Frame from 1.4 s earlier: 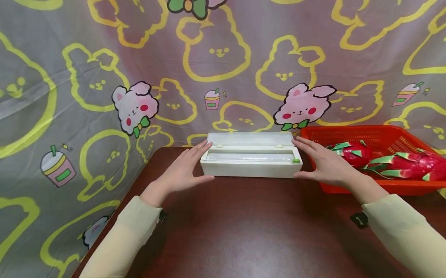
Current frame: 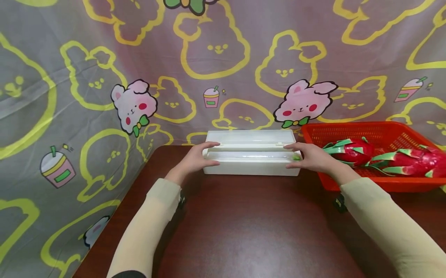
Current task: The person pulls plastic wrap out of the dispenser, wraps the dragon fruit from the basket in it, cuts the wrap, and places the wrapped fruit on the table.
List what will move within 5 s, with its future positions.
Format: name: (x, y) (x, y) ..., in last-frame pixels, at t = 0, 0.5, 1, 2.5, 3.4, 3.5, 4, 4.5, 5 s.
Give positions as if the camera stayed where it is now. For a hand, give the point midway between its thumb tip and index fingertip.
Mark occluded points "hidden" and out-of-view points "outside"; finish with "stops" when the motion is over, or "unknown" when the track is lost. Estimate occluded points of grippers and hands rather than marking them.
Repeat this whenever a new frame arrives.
left hand: (219, 154) (220, 157) (218, 155) (216, 152) (217, 153) (217, 152) (217, 147) (215, 143) (214, 139)
right hand: (285, 157) (285, 157) (286, 156) (286, 153) (287, 151) (287, 150) (288, 146) (290, 140) (291, 137)

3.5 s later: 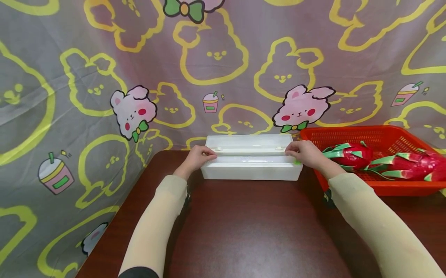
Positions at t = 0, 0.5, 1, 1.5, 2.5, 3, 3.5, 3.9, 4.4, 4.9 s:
clear plastic wrap: (251, 158) (251, 156) (252, 154) (251, 151) (251, 147) (252, 145) (253, 142) (252, 141) (252, 137) (254, 133)
left hand: (216, 157) (216, 151) (215, 147) (213, 143) (210, 136) (210, 132) (209, 127) (208, 123) (207, 116) (207, 109)
right hand: (286, 154) (287, 150) (289, 144) (290, 141) (294, 132) (296, 128) (299, 123) (300, 119) (302, 114) (306, 107)

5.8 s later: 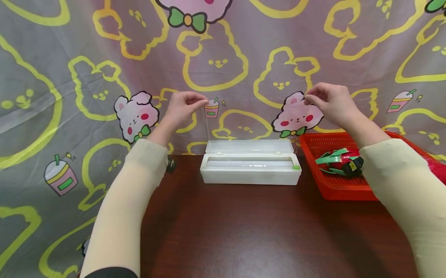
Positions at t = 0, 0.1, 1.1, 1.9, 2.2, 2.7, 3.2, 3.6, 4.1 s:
clear plastic wrap: (254, 132) (253, 131) (255, 126) (255, 121) (255, 119) (256, 116) (257, 121) (259, 129) (259, 140)
left hand: (207, 101) (206, 100) (204, 88) (202, 78) (202, 74) (200, 67) (198, 76) (200, 90) (203, 111)
right hand: (306, 99) (306, 97) (312, 84) (317, 71) (319, 67) (323, 59) (328, 65) (332, 78) (331, 99)

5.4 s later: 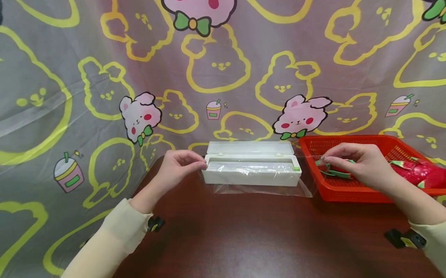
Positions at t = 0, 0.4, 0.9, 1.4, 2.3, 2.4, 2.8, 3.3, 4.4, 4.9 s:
clear plastic wrap: (259, 175) (258, 188) (258, 196) (257, 209) (258, 220) (258, 221) (258, 224) stops
left hand: (205, 164) (206, 186) (210, 211) (211, 240) (211, 265) (211, 266) (211, 270) (209, 269) (220, 219) (220, 224)
right hand: (326, 160) (321, 183) (317, 209) (315, 239) (312, 265) (312, 267) (312, 270) (311, 273) (313, 274) (311, 269)

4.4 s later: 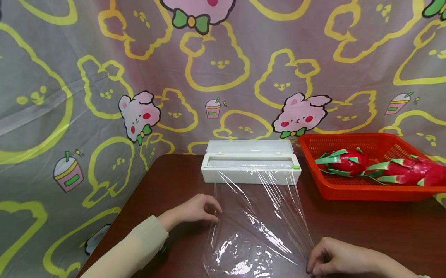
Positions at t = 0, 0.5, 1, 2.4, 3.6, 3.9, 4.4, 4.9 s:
right hand: (312, 272) (310, 267) (313, 249) (344, 173) (344, 149) (345, 150) (346, 153) (346, 157)

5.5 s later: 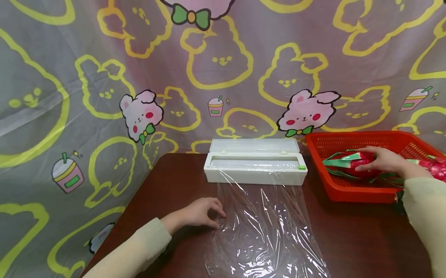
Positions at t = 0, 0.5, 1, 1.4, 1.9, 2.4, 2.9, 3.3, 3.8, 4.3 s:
red dragon fruit with green leaves: (358, 164) (357, 164) (357, 164) (357, 165) (357, 165) (356, 164) (358, 155) (359, 148) stops
right hand: (359, 160) (360, 160) (358, 161) (358, 162) (359, 163) (360, 161) (363, 153) (367, 146) (374, 144) (369, 145)

